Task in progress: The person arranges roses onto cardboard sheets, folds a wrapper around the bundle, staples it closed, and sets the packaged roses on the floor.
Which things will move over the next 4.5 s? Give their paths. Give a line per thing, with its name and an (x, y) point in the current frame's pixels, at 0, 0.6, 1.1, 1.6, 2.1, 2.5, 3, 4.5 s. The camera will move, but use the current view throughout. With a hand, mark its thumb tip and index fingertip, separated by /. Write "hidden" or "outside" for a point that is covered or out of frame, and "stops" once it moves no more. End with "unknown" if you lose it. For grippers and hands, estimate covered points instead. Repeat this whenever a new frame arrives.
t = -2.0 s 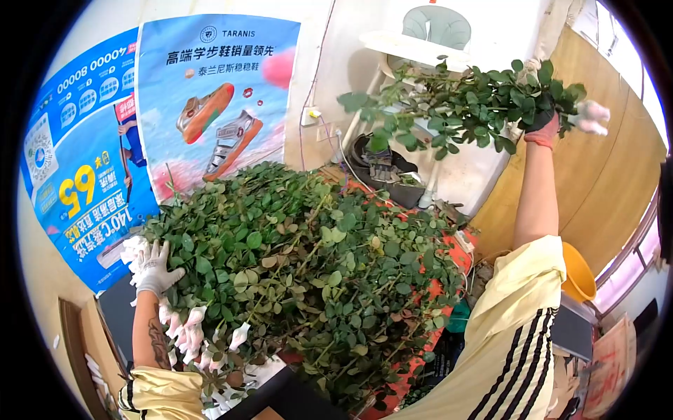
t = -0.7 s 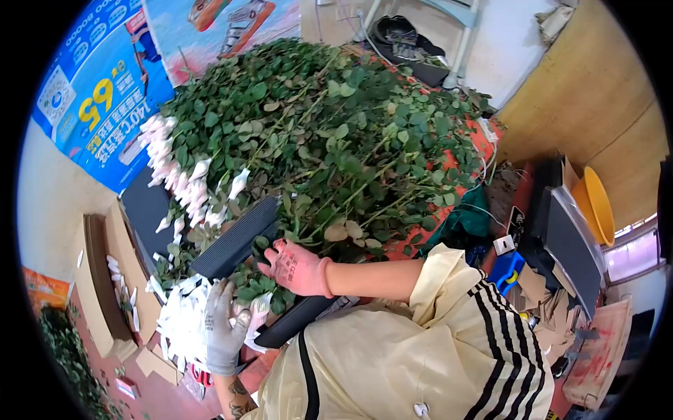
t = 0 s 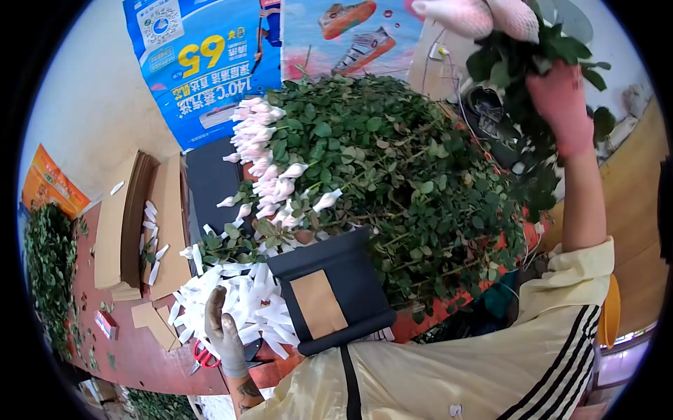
bunch of pink roses: (531, 89) (377, 176) (365, 178) (378, 181) hidden hidden hidden hidden
bunch of pink roses: hidden hidden hidden hidden hidden hidden (318, 113) (378, 99)
right hand: (525, 66)/(531, 55) (338, 172)/(326, 164) (315, 199)/(300, 182) (327, 213)/(308, 189) (337, 204)/(322, 179) (290, 132)/(287, 103) (286, 122)/(284, 99) (339, 110)/(341, 62)

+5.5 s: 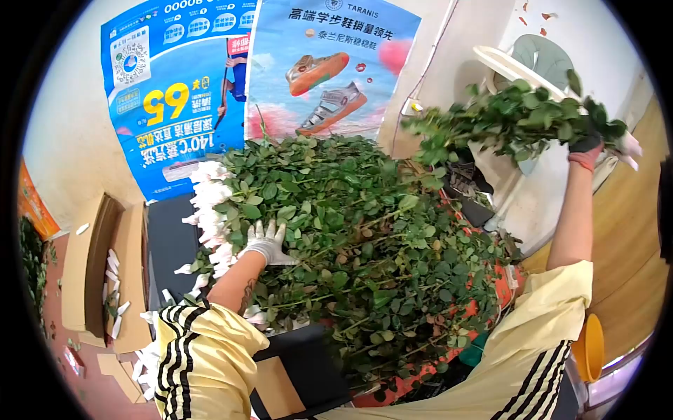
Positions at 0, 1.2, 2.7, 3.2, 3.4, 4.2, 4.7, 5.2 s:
bunch of pink roses: (520, 121) (355, 368) (358, 362) stops
single pink rose with leafy stem: hidden hidden (327, 372) (340, 366) (358, 359) (380, 356) (481, 236) (542, 139)
left hand: (297, 262)/(282, 224) (269, 410)/(258, 385) (274, 410)/(257, 387) (280, 410)/(263, 389) (280, 410)/(263, 393) (283, 411)/(274, 392) stops
right hand: (587, 115)/(590, 103) (310, 386)/(293, 356) (318, 387)/(309, 375) (317, 377)/(307, 368) (341, 381)/(320, 370) (338, 384)/(321, 367) (507, 228)/(508, 213) (569, 99)/(572, 86)

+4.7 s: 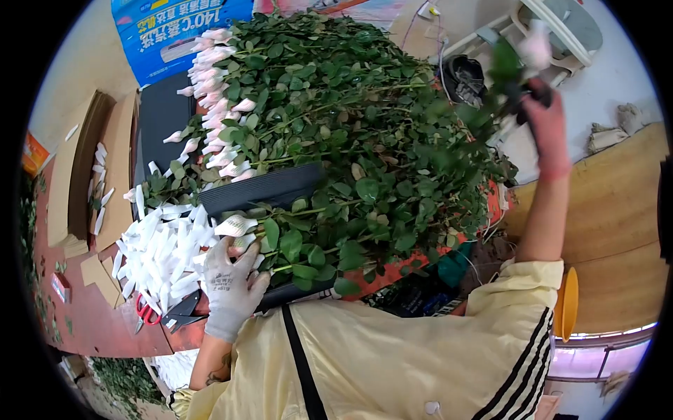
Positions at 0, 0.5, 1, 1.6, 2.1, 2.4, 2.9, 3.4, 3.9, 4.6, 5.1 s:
bunch of pink roses: (352, 229) (352, 229) (338, 231) (337, 232) (333, 232) (318, 233) (329, 227) (340, 227) stops
single pink rose with leafy stem: (492, 105) (558, 41) (299, 70) stops
white mesh bud sleeve: hidden hidden (270, 275) (270, 275) (270, 275) (270, 275) (259, 279) (264, 281) (195, 289) hidden hidden
white mesh bud sleeve: hidden hidden (227, 248) (247, 237) stops
left hand: (263, 277)/(254, 245) (263, 280)/(250, 246) (213, 265)/(210, 249) (233, 246)/(234, 233) (233, 250)/(235, 234) (250, 269)/(250, 257) (250, 265)/(250, 251) (243, 291)/(236, 286) (186, 293)/(186, 289) (252, 302)/(257, 282) (235, 277)/(230, 259)
right hand: (522, 88)/(522, 82) (584, 15)/(588, 13) (267, 237)/(254, 212) (271, 216)/(256, 205) (269, 219)/(259, 209) (270, 251)/(258, 232) (280, 275)/(265, 261) (289, 281)/(270, 262) (280, 268)/(275, 263) (274, 263)/(258, 247) (278, 264)/(268, 253)

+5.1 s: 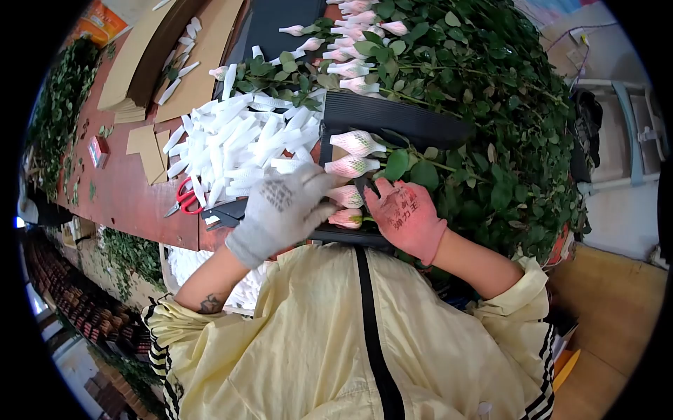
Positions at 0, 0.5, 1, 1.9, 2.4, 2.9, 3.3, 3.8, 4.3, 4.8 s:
white mesh bud sleeve: (345, 195) (321, 189) hidden hidden hidden hidden hidden hidden hidden hidden
white mesh bud sleeve: (351, 167) (351, 167) (351, 167) (350, 174) (349, 174) (335, 171) hidden hidden hidden hidden
white mesh bud sleeve: (356, 143) (356, 143) (356, 143) (356, 143) (356, 143) (356, 143) (356, 143) (356, 143) (349, 152) (346, 152)
left hand: (334, 205)/(336, 182) (304, 201)/(301, 192) (358, 232)/(360, 209) (328, 178)/(328, 168) (329, 179)/(329, 169) (306, 176)/(305, 168) (353, 200)/(359, 165) (356, 213)/(356, 183) (333, 163)/(337, 143) (317, 160)/(322, 149)
right hand: (381, 208)/(373, 191) (384, 214)/(376, 190) (391, 193)/(388, 164) (389, 191)/(380, 170) (383, 189)/(377, 171) (383, 189)/(375, 168) (386, 187)/(379, 171) (382, 167)/(378, 142) (385, 168)/(377, 149) (382, 166)/(374, 148)

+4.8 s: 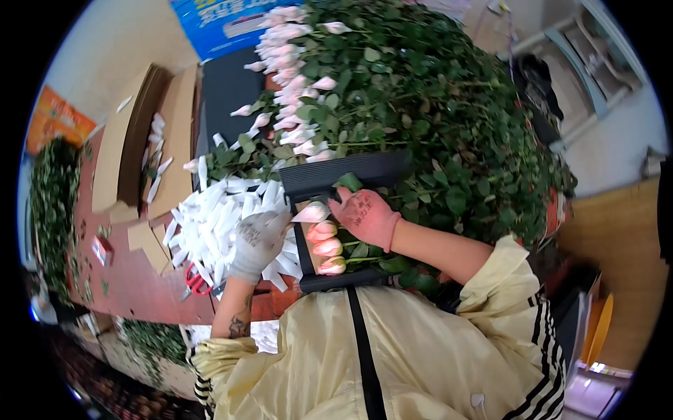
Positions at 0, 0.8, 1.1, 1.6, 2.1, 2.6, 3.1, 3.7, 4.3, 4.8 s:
bunch of pink roses: (415, 229) (415, 229) (415, 229) (415, 229) (415, 229) (415, 229) (411, 214) (409, 216) stops
left hand: (289, 227)/(290, 217) (337, 248)/(333, 227) (329, 237)/(323, 215) (310, 253)/(299, 216) (314, 268)/(301, 220) (308, 279)/(309, 265) (318, 253)/(322, 247) (328, 289)/(335, 278) (327, 290)/(330, 285) (329, 279)/(327, 258)
right hand: (344, 215)/(335, 201) (348, 210)/(338, 197) (340, 160)/(331, 136) (381, 237)/(357, 219) (356, 268)/(348, 242) (363, 268)/(353, 245) (354, 270)/(347, 254) (358, 265)/(343, 252) (354, 255)/(340, 233) (353, 238)/(342, 211)

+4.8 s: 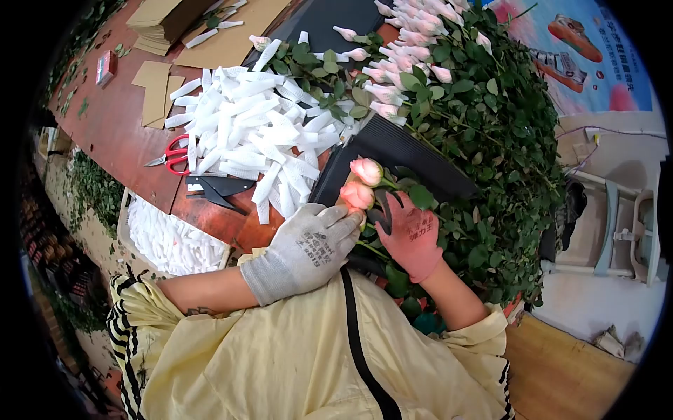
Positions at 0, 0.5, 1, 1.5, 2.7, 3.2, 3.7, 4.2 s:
single pink rose with leafy stem: hidden hidden hidden hidden hidden hidden (523, 110) (627, 167)
left hand: (344, 252)/(354, 230) (342, 261)/(358, 228) (363, 260)/(372, 211) (378, 262)/(395, 202) (378, 244)/(394, 188) (398, 233)/(421, 179) (479, 67)/(479, 48) (462, 59)/(456, 48)
right hand: (381, 224)/(389, 193) (378, 224)/(383, 195) (390, 204)/(397, 176) (396, 201)/(395, 185) (502, 98)/(504, 96) (500, 93)/(500, 86) (538, 101)/(539, 81) (634, 163)/(641, 157)

